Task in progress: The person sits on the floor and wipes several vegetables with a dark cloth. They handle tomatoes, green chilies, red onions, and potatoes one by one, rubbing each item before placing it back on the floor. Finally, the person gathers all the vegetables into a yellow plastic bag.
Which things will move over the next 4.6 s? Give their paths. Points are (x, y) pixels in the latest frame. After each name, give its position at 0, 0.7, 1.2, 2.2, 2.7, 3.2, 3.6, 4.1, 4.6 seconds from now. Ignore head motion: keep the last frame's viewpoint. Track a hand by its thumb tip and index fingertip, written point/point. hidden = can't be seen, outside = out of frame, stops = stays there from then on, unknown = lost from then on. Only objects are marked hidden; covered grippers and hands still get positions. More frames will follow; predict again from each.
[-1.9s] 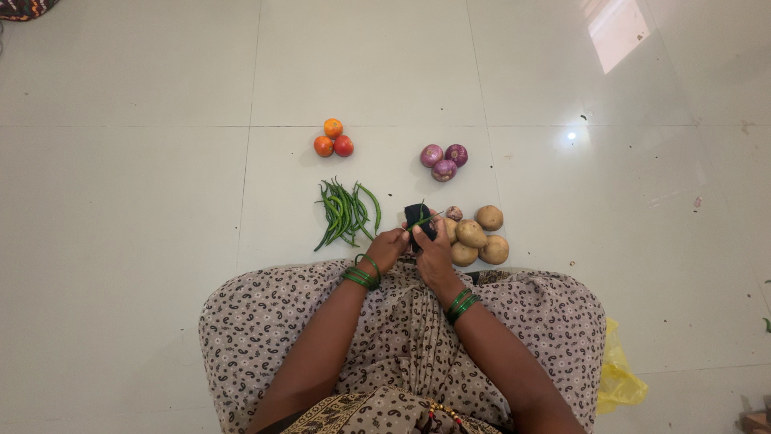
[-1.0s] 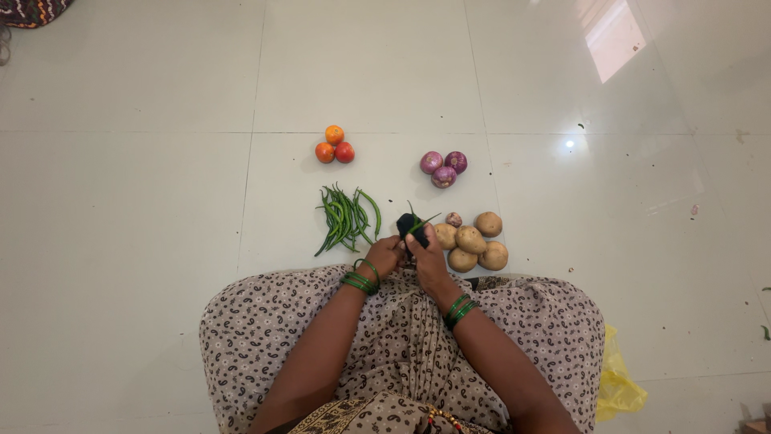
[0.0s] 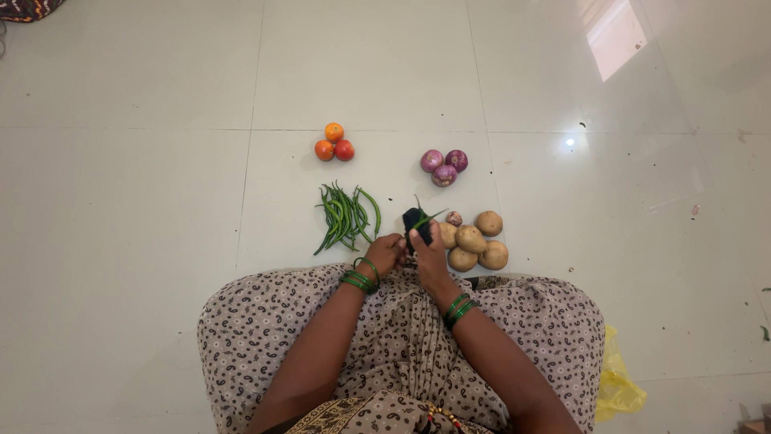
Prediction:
right hand: (411, 232)/(414, 226) (407, 233)/(416, 213) (402, 235)/(402, 227) (415, 230)/(424, 212) (406, 234)/(416, 217) (401, 238)/(406, 220) (400, 238)/(405, 221) (405, 236)/(407, 218) (412, 232)/(415, 213)

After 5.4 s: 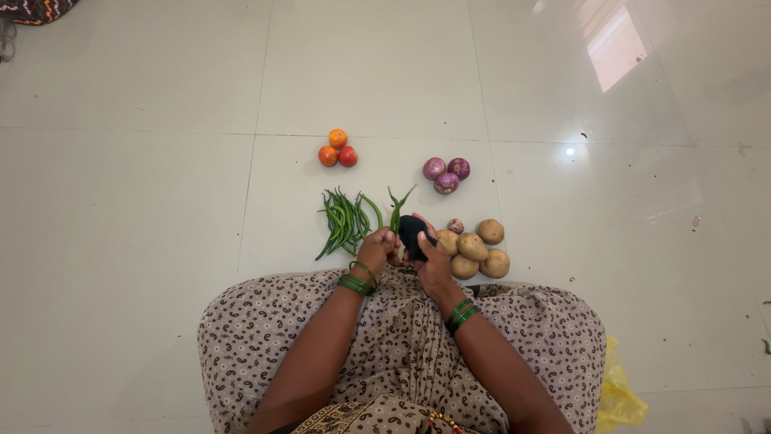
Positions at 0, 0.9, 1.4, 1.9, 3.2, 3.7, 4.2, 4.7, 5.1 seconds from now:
dark cloth: (414, 235) (418, 232) (413, 230) (406, 233) (404, 240) (410, 238) (404, 240) stops
pair of green chilies: (395, 217) (390, 218) (394, 219) (400, 223) (408, 230) (415, 230) (407, 231) stops
left hand: (394, 231)/(398, 244) (390, 235)/(396, 242) (395, 238)/(400, 244) (400, 241)/(402, 251) (396, 257)/(406, 258) (400, 257)/(408, 254) (395, 259)/(402, 257) (391, 257)/(399, 250) (395, 258)/(399, 258)
right hand: (420, 231)/(413, 216) (418, 245)/(424, 221) (412, 242)/(412, 222) (425, 233)/(401, 244) (403, 245)/(402, 229) (409, 242)/(408, 227) (404, 245)/(404, 229) (396, 253)/(397, 233) (398, 251)/(398, 232)

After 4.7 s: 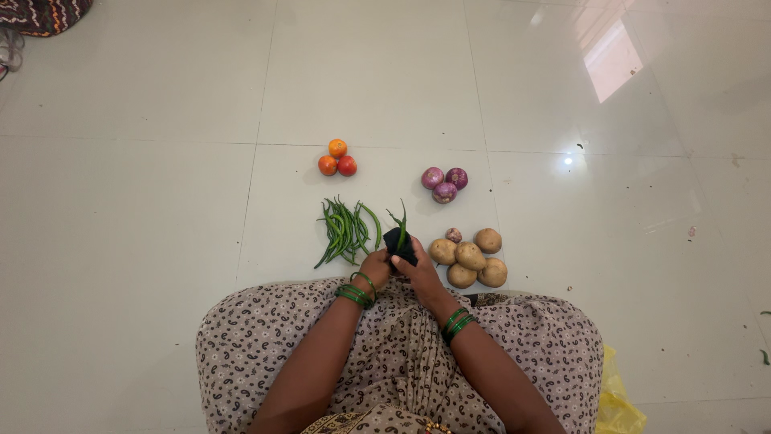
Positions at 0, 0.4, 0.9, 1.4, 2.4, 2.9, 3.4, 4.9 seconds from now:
left hand: (390, 261)/(398, 254) (394, 261)/(398, 262) (392, 253)/(397, 262) (394, 255)/(397, 266) (399, 255)/(402, 270) (391, 250)/(397, 261) (399, 256)/(401, 269) (398, 257)/(402, 266)
right hand: (395, 257)/(397, 237) (397, 255)/(397, 236) (402, 253)/(402, 235) (401, 251)/(396, 240) (403, 248)/(407, 231) (393, 259)/(390, 238) (410, 247)/(411, 233) (404, 248)/(400, 239)

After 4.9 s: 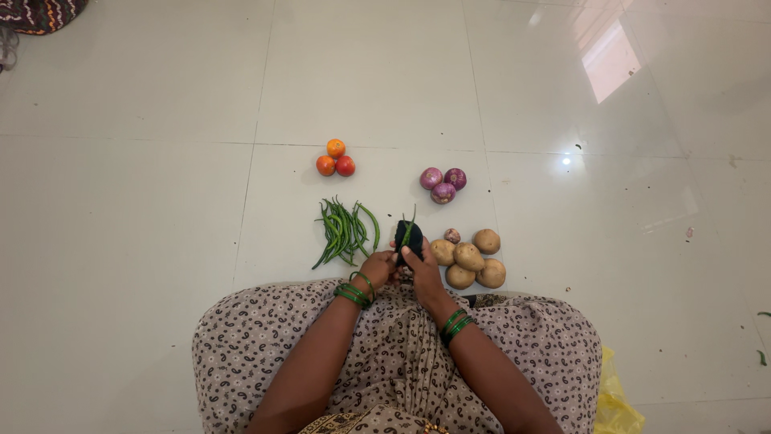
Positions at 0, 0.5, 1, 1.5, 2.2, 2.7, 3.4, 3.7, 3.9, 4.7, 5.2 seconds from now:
left hand: (397, 256)/(402, 265) (396, 253)/(402, 263) (398, 256)/(399, 270) (398, 254)/(401, 267) (398, 255)/(402, 264) (398, 258)/(402, 265) (397, 260)/(404, 259) (403, 258)/(401, 273) (402, 262)/(403, 268) (400, 263)/(405, 264) (398, 249)/(404, 250)
right hand: (404, 247)/(400, 239) (402, 248)/(399, 243) (403, 251)/(411, 229) (399, 250)/(402, 235) (400, 249)/(404, 233) (401, 247)/(406, 229) (400, 247)/(405, 229) (412, 241)/(419, 225) (407, 246)/(411, 231) (402, 251)/(406, 234) (400, 250)/(405, 233)

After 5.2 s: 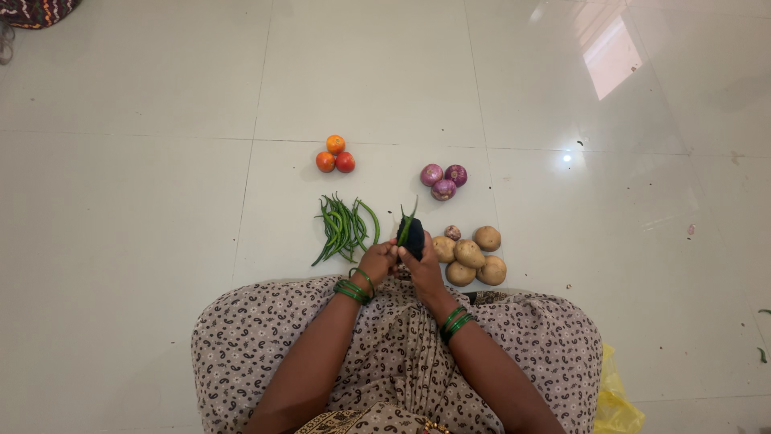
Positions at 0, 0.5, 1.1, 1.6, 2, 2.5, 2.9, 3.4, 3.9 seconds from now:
left hand: (398, 248)/(404, 248) (400, 251)/(403, 252) (403, 257)/(402, 272) (398, 263)/(403, 264) (395, 249)/(402, 255) (399, 259)/(405, 264) stops
right hand: (400, 249)/(405, 231) (400, 249)/(405, 234) (410, 242)/(417, 228) (401, 248)/(405, 237) (403, 245)/(396, 237) (407, 244)/(411, 230) (397, 252)/(401, 239) (410, 242)/(420, 224) (403, 246)/(408, 235)

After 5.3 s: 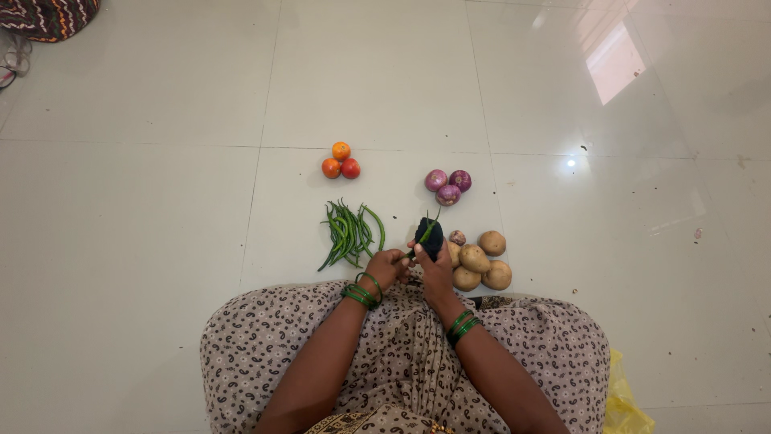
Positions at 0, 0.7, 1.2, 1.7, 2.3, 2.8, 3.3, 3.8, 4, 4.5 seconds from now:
left hand: (407, 259)/(411, 265) (404, 257)/(408, 256) (404, 255)/(408, 248) (405, 259)/(410, 248) (408, 260)/(412, 252) (412, 266)/(409, 249) (407, 260)/(408, 263) (411, 264)/(409, 265) (406, 256)/(412, 265) (404, 258)/(405, 273)

